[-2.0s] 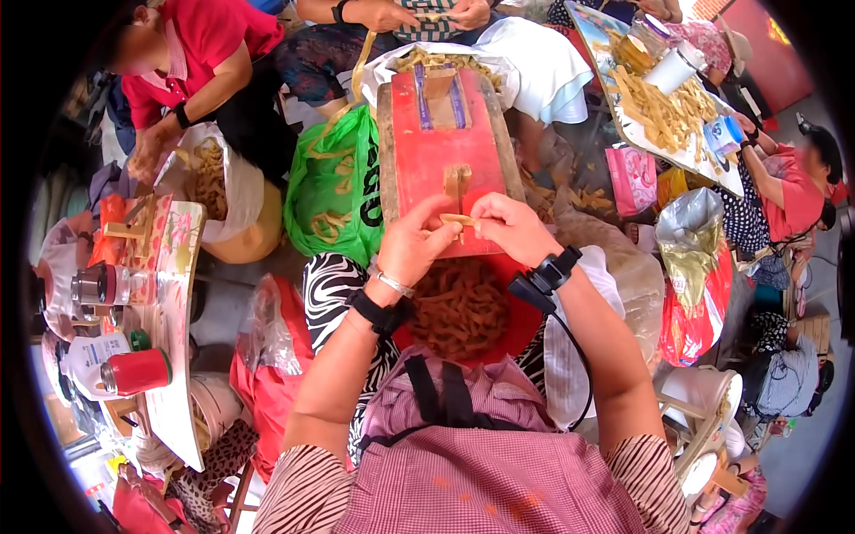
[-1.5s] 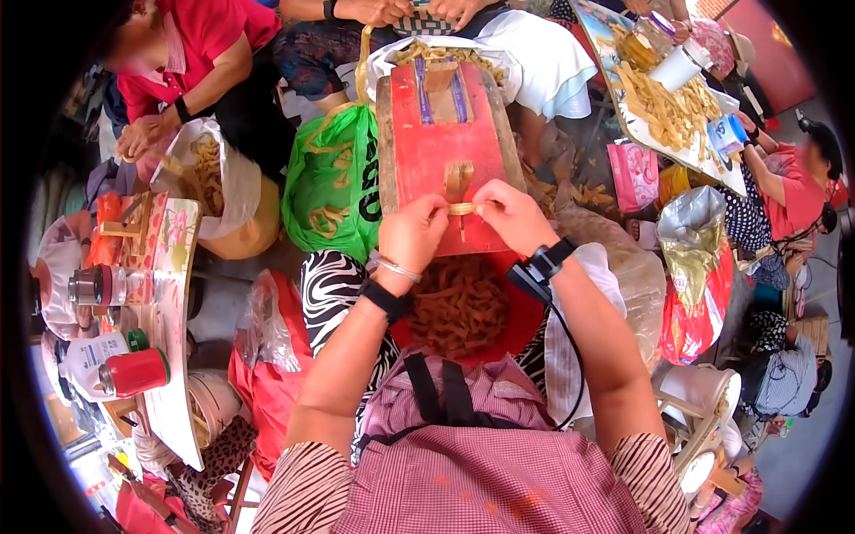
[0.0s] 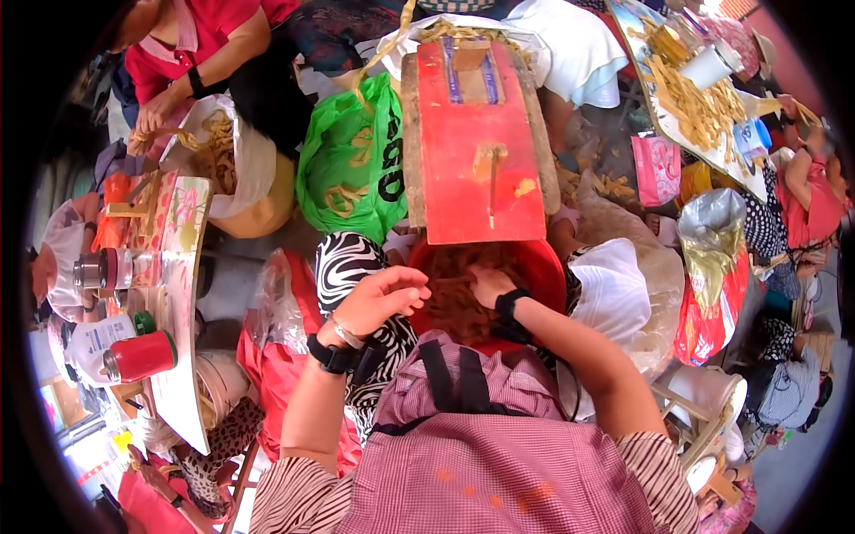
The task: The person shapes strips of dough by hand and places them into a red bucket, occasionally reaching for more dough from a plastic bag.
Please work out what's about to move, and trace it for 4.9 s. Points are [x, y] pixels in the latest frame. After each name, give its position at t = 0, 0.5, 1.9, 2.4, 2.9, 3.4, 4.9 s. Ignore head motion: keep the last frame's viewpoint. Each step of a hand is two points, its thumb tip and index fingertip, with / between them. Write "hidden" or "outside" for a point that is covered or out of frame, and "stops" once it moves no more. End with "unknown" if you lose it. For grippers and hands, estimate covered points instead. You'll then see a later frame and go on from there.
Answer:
long pale yellow dough strip: hidden [474, 289] [471, 300] [484, 315] [508, 301] [490, 327] [494, 333]
left hand: [416, 294]/[424, 280] [424, 285]/[431, 269] [391, 264]/[407, 237] [450, 297]/[465, 273] [480, 297]/[487, 288] [492, 333]/[494, 319] [485, 300]/[482, 303]
right hand: [470, 285]/[465, 270] [496, 314]/[512, 317] [545, 349]/[539, 336] [501, 348]/[491, 354] [511, 313]/[497, 307] [498, 327]/[480, 315] [521, 323]/[519, 330]

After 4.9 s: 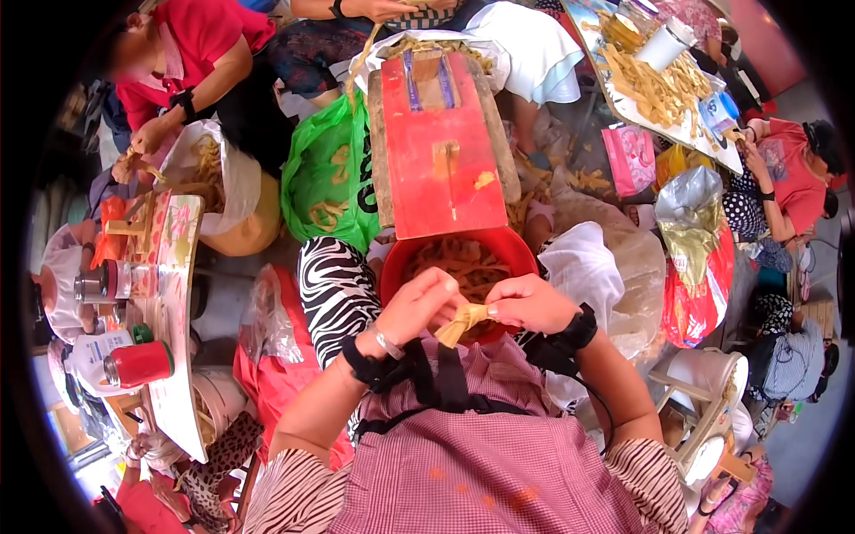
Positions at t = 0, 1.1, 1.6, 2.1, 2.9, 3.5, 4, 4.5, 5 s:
long pale yellow dough strip: [466, 319] [488, 181] [458, 265] [475, 276] [476, 294] [483, 300] [475, 315] [464, 248] [484, 205]
left hand: [455, 287]/[454, 292] [418, 192]/[413, 190] [409, 255]/[412, 248] [474, 307]/[479, 298] [467, 300]/[466, 291] [445, 303]/[440, 324] [471, 306]/[471, 312] [431, 249]/[422, 249] [444, 231]/[442, 217]
right hand: [492, 307]/[491, 315] [491, 182]/[495, 182] [500, 293]/[490, 300] [484, 287]/[473, 288] [487, 298]/[463, 283] [524, 289]/[520, 295] [497, 296]/[495, 302] [498, 243]/[496, 248] [502, 204]/[499, 212]

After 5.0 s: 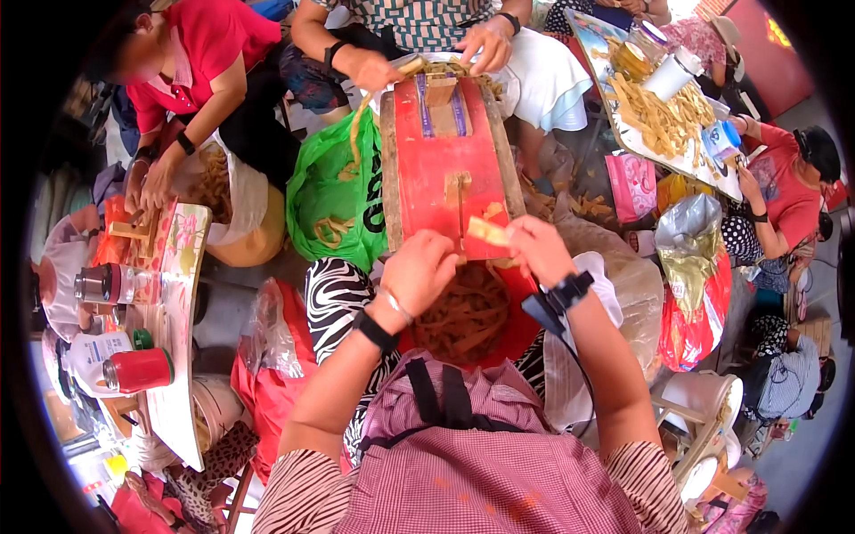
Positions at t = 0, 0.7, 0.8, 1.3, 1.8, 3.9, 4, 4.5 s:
long pale yellow dough strip: [490, 234] [473, 312] [477, 316] [481, 342] [474, 345] [459, 295] [456, 310] [478, 332]
left hand: [451, 259]/[449, 245] [477, 336]/[474, 360] [454, 314]/[461, 328] [477, 343]/[481, 331] [468, 334]/[462, 325] [459, 306]/[456, 297] [461, 322]/[461, 316] [452, 328]/[467, 299]
right hand: [508, 233]/[504, 240] [484, 326]/[470, 310] [485, 325]/[475, 312] [491, 328]/[470, 326] [489, 342]/[463, 333] [467, 317]/[464, 328] [468, 331]/[467, 341] [486, 334]/[470, 333]

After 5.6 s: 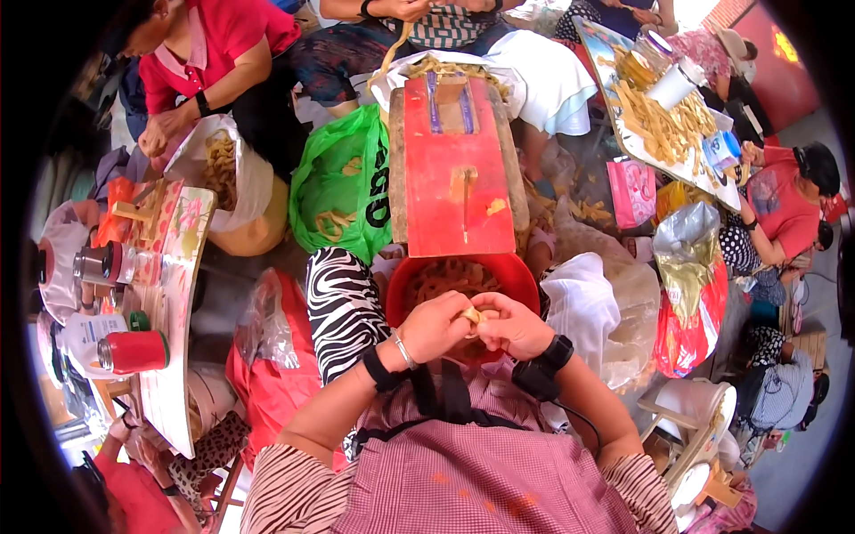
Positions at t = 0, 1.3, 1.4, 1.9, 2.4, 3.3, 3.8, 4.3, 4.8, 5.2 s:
long pale yellow dough strip: [473, 316] [468, 302] [472, 298] [476, 222] [519, 223] [474, 311] [492, 319] [481, 305] [500, 282] [496, 294]
left hand: [470, 324]/[472, 315] [469, 280]/[472, 289] [472, 284]/[473, 291] [453, 234]/[447, 230] [458, 250]/[457, 244] [453, 304]/[465, 287] [457, 315]/[471, 288] [449, 293]/[454, 277] [477, 301]/[477, 298] [470, 287]/[477, 295]
right hand: [481, 321]/[468, 312] [492, 289]/[491, 288] [490, 290]/[488, 288] [499, 231]/[501, 227] [493, 237]/[496, 247] [483, 326]/[473, 329] [514, 317]/[509, 331] [509, 323]/[494, 324] [523, 281]/[505, 264] [495, 302]/[487, 299]

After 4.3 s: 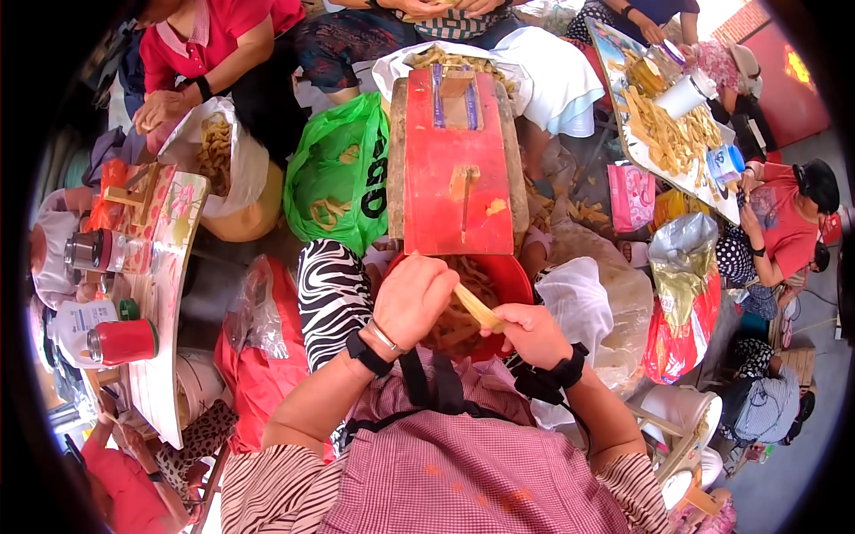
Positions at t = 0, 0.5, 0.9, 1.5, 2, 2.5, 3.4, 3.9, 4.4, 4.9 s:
long pale yellow dough strip: [477, 307] [498, 285] [492, 296] [493, 305] [493, 322] [480, 328] [482, 334] [474, 247] [480, 273] [480, 312]
left hand: [445, 293]/[451, 278] [473, 302]/[473, 299] [467, 288]/[473, 296] [482, 311]/[488, 305] [488, 326]/[492, 311] [470, 311]/[460, 308] [471, 319]/[470, 321] [445, 248]/[438, 241] [460, 266]/[467, 245] [468, 327]/[473, 342]
right hand: [503, 325]/[488, 326] [521, 286]/[504, 267] [491, 304]/[483, 300] [495, 311]/[495, 300] [499, 305]/[484, 301] [489, 332]/[472, 328] [490, 323]/[487, 326] [499, 254]/[496, 260] [492, 267]/[484, 274] [485, 324]/[473, 298]

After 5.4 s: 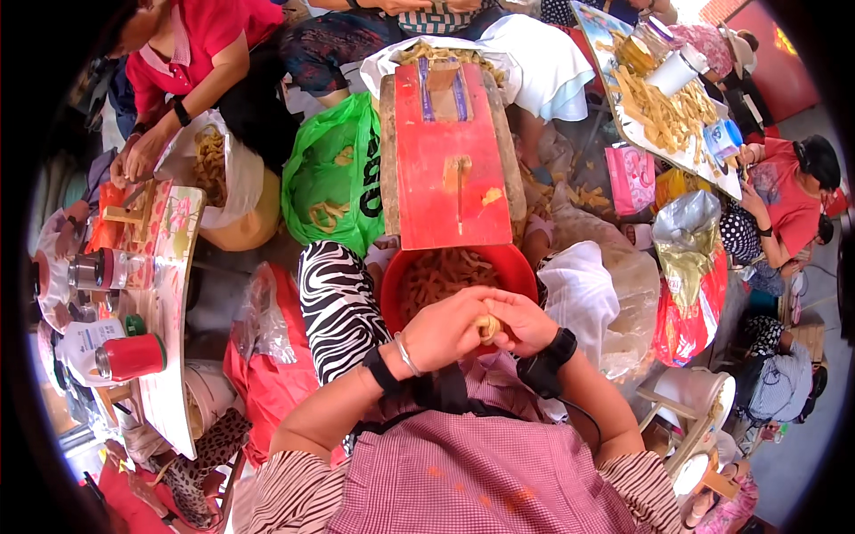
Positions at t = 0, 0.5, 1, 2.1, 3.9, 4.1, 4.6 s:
long pale yellow dough strip: [488, 326] [476, 319] [471, 308] [471, 287] [482, 300] [479, 321] [482, 330]
left hand: [478, 327]/[483, 312] [466, 313]/[464, 303] [464, 322]/[458, 319] [447, 282]/[443, 281] [464, 328]/[466, 336] [466, 317]/[470, 338] [469, 332]/[473, 320]
right hand: [488, 302]/[476, 300] [484, 319]/[467, 314] [481, 310]/[465, 313] [496, 287]/[494, 288] [495, 322]/[479, 310] [483, 326]/[474, 310] [492, 311]/[474, 313]

